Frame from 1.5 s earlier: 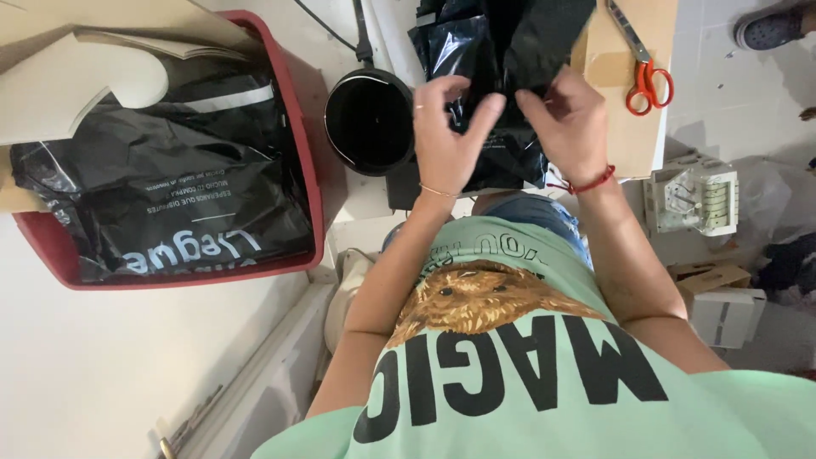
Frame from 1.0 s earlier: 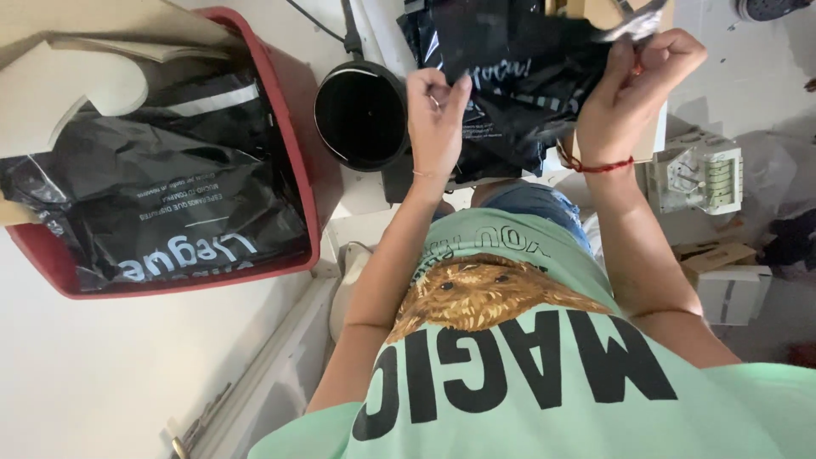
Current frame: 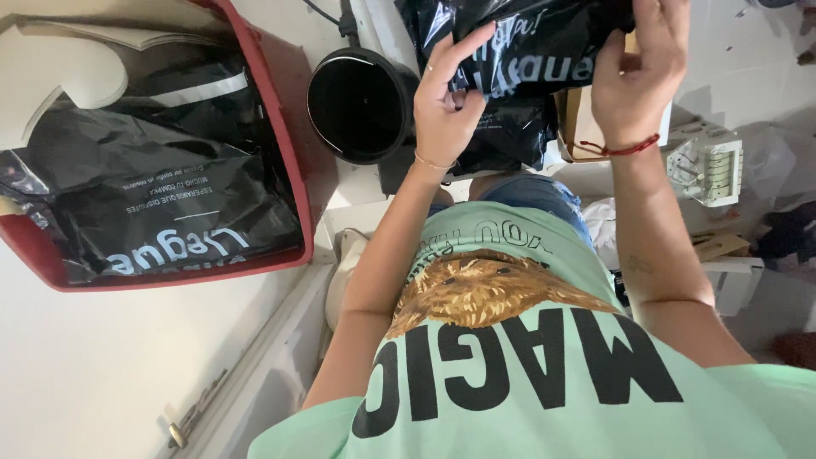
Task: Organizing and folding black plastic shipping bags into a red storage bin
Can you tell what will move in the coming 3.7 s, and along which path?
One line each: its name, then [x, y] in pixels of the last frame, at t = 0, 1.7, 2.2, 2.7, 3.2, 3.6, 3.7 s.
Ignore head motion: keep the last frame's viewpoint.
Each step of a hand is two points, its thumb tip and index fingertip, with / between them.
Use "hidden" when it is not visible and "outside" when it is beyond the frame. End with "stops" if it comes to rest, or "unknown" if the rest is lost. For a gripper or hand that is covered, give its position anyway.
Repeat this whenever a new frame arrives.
black printed shipping bag: [529, 48] [461, 11] [461, 11] [461, 11] [461, 11] hidden hidden
black printed shipping bag: hidden hidden hidden outside [504, 86] [488, 79] [484, 81]
left hand: [472, 94]/[489, 37] [535, 105]/[537, 54] [501, 91]/[501, 55] [529, 80]/[509, 83] [446, 76]/[466, 70] [462, 100]/[457, 77] [460, 101]/[455, 79]

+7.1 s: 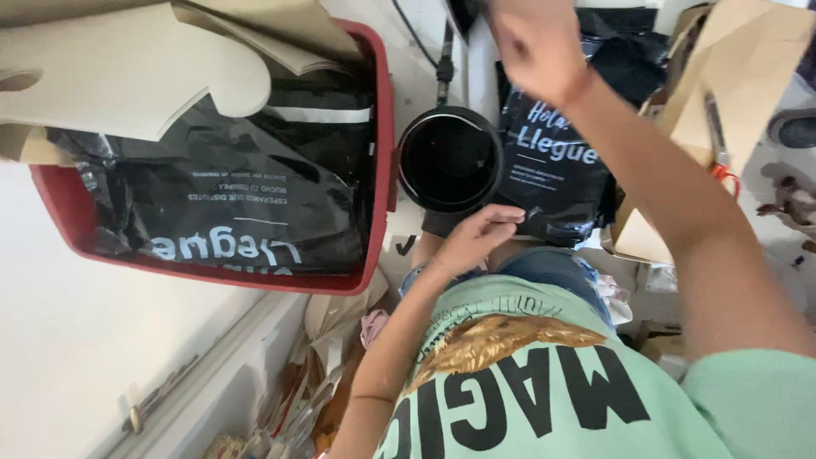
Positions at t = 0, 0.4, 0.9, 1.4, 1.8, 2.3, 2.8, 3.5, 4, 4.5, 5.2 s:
black printed shipping bag: hidden hidden hidden hidden hidden outside [629, 152] [593, 172] [560, 153] [550, 134] [553, 119]
left hand: [511, 226]/[519, 210] [552, 219]/[556, 219] [541, 228]/[555, 203] [543, 243]/[543, 221] [545, 238]/[551, 214] [548, 231]/[558, 215] [552, 156]/[550, 146] [550, 189]/[538, 162] [521, 232]/[500, 210] [558, 210]/[551, 188] [533, 150]/[499, 123]
right hand: [510, 54]/[505, 47] [609, 205]/[605, 206] [593, 215]/[589, 214] [567, 142]/[572, 106] outside outside [646, 187]/[658, 175] [662, 181]/[674, 193] [617, 91]/[647, 69] [570, 128]/[574, 111] [545, 135]/[560, 94]

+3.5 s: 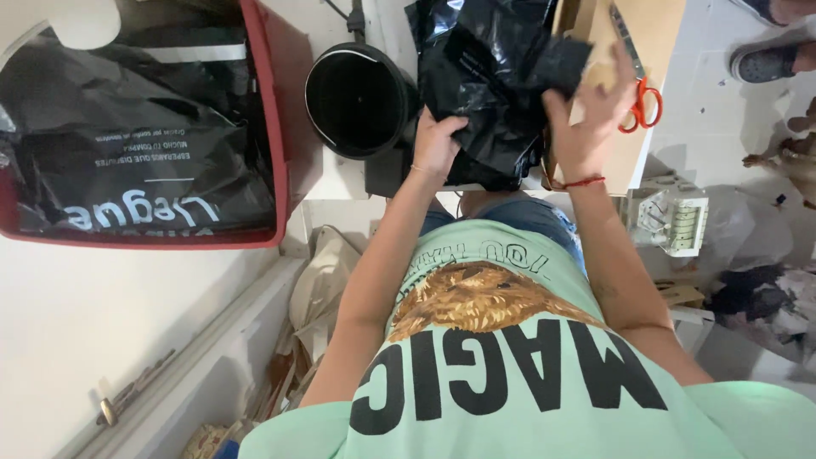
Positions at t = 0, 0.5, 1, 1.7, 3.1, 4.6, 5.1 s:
black printed shipping bag: [491, 89] [474, 85] [454, 62] [457, 48] hidden hidden hidden
stack of black shipping bags: [478, 57] [478, 57] [478, 57] [478, 57] [478, 71] [45, 93] [33, 98]
beige cardboard pattern pieces: [45, 19] hidden hidden hidden hidden outside outside
left hand: [463, 120]/[450, 94] [448, 172]/[429, 155] [478, 143]/[470, 122] [450, 87]/[414, 64] [464, 98]/[427, 87] outside [59, 169]/[7, 104]
right hand: [552, 84]/[568, 97] [525, 16]/outside [473, 54]/[472, 34] [451, 65]/[461, 22] [498, 19]/[488, 3] [104, 118]/[126, 113] [91, 151]/[42, 102]

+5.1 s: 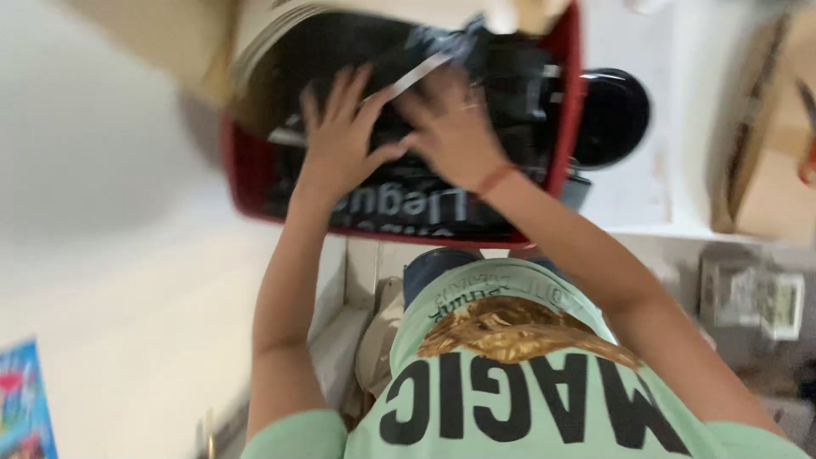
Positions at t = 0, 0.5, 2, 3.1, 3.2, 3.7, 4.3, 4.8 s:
left hand: [403, 150]/[388, 90] [415, 160]/[406, 119] [541, 172]/[532, 157] [530, 170]/[521, 157] [527, 169]/[516, 157] [525, 166]/[513, 152] [548, 168]/[544, 155] [748, 215]/[738, 195]
right hand: [409, 142]/[405, 93] [577, 180]/[543, 168] [732, 126]/[702, 128] [547, 138]/[542, 128] [547, 136]/[544, 129] [528, 137]/[533, 134] outside outside

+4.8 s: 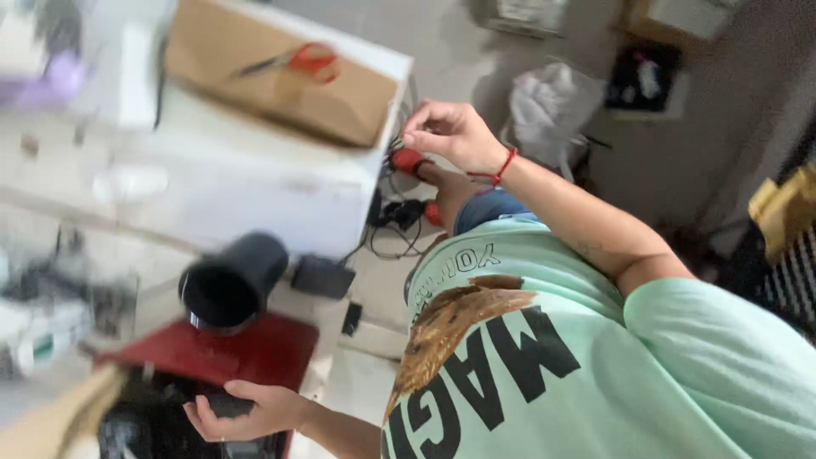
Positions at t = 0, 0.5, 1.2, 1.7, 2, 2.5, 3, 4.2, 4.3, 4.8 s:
small yellowish scrap: [405, 136] [676, 49] hidden hidden hidden hidden hidden hidden hidden hidden
left hand: [222, 390]/[203, 398] [439, 165]/[409, 149] outside outside outside [485, 254]/[478, 237] [472, 310]/[465, 297] [461, 308]/[454, 305] [452, 297]/[444, 295] [423, 236]/[417, 236]
right hand: [407, 145]/[411, 145] [673, 48]/[674, 51] outside outside [597, 41]/[597, 42] [538, 130]/[534, 128] [464, 179]/[455, 182] [454, 271]/[451, 263] [449, 257]/[445, 253] [384, 220]/[380, 218]

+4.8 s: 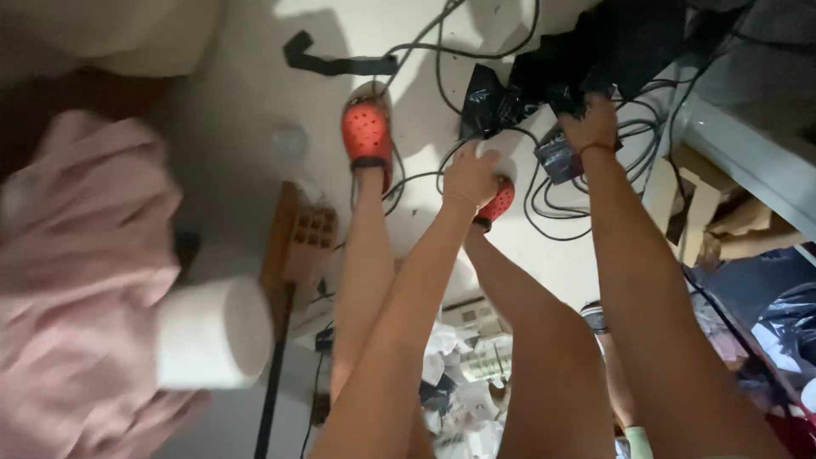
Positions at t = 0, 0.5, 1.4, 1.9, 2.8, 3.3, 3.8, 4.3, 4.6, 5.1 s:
crumpled black shipping bag: [488, 102] [539, 71] hidden hidden [476, 394] outside outside outside outside hidden
bunch of black shipping bag pieces: [561, 153] [561, 153] [581, 123] [577, 154] [512, 346] outside [787, 455] outside [809, 443] [809, 443]
left hand: [493, 176]/[497, 156] [518, 110]/[516, 101] unknown
right hand: [570, 117]/[575, 106] [585, 37]/[611, 14] [633, 57]/[653, 41] [580, 148]/[586, 149] [577, 417]/[592, 399] outside outside outside outside unknown

